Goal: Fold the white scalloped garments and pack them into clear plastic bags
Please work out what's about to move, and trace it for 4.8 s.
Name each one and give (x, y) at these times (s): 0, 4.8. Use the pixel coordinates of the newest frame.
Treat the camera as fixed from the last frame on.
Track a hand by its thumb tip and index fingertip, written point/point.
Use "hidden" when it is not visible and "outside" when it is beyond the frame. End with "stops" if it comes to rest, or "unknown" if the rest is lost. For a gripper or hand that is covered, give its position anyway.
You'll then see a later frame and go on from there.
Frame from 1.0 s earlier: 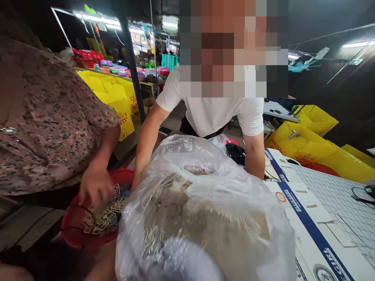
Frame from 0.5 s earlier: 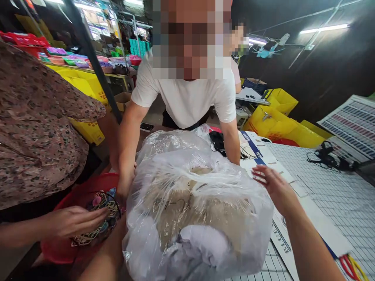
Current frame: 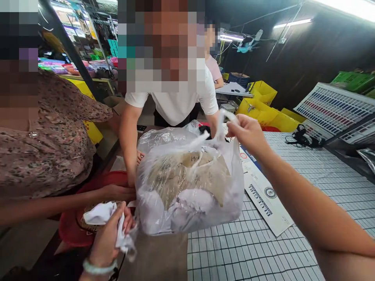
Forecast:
large translucent plastic bag of garments: (190, 186) (162, 143)
white scalloped garment: (111, 221) (140, 216)
left hand: (129, 201)/(129, 214) (139, 158)/(129, 158)
right hand: (228, 125)/(232, 131) (154, 47)/(162, 51)

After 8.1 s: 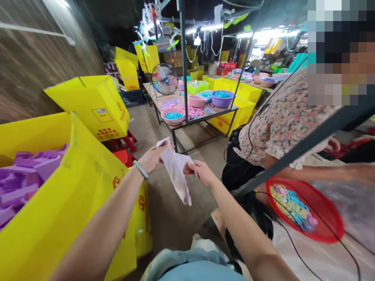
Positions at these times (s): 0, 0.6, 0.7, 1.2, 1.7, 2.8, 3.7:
white scalloped garment: (177, 170) (173, 117) (175, 113) (206, 103) (234, 96) (270, 130) (332, 134)
left hand: (171, 142)/(174, 147) (166, 105)/(166, 108) (171, 101)/(171, 103) (207, 91)/(206, 94) (232, 84)/(232, 87) unknown
right hand: (188, 163)/(186, 168) (188, 115)/(188, 116) (193, 112)/(193, 114) (207, 103)/(212, 100) (238, 103)/(237, 105) (288, 130)/(286, 137) (367, 148)/(354, 153)

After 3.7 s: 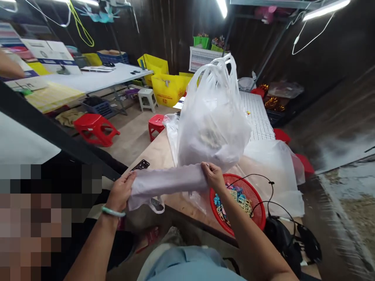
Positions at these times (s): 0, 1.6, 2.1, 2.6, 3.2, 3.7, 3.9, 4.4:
white scalloped garment: (168, 183) hidden (159, 143) (164, 137) (173, 145) (169, 140) (166, 137) (162, 137)
right hand: (202, 163)/(200, 170) (140, 172)/(133, 168) unknown

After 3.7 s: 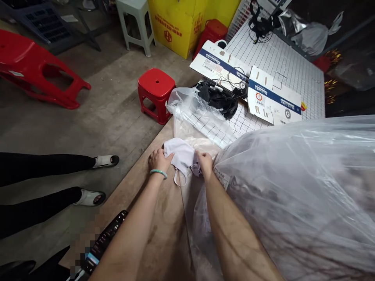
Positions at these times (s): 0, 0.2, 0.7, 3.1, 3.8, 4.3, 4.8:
white scalloped garment: (181, 155) (175, 149) (167, 147) (163, 147) (167, 145) (172, 143) (166, 144)
left hand: (172, 153)/(166, 154) (161, 148)/(158, 148) (149, 144)/(146, 144) (161, 149)/(159, 146) (138, 143)/(138, 141) (147, 155)/(149, 146) (135, 153)/(135, 156)
right hand: (198, 152)/(201, 156) (192, 149)/(195, 153) (188, 144)/(192, 144) (193, 137)/(192, 134) (195, 131)/(197, 133) (198, 143)/(197, 140) (193, 145)/(194, 144)

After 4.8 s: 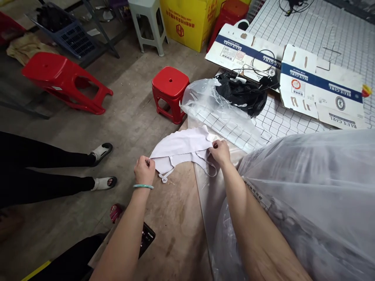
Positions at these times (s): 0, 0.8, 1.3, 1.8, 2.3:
left hand: (150, 160)/(150, 162) (201, 151)/(203, 138) unknown
right hand: (212, 148)/(212, 148) (216, 170)/(216, 169) (221, 169)/(219, 171) (228, 160)/(226, 161) (217, 164)/(220, 164)

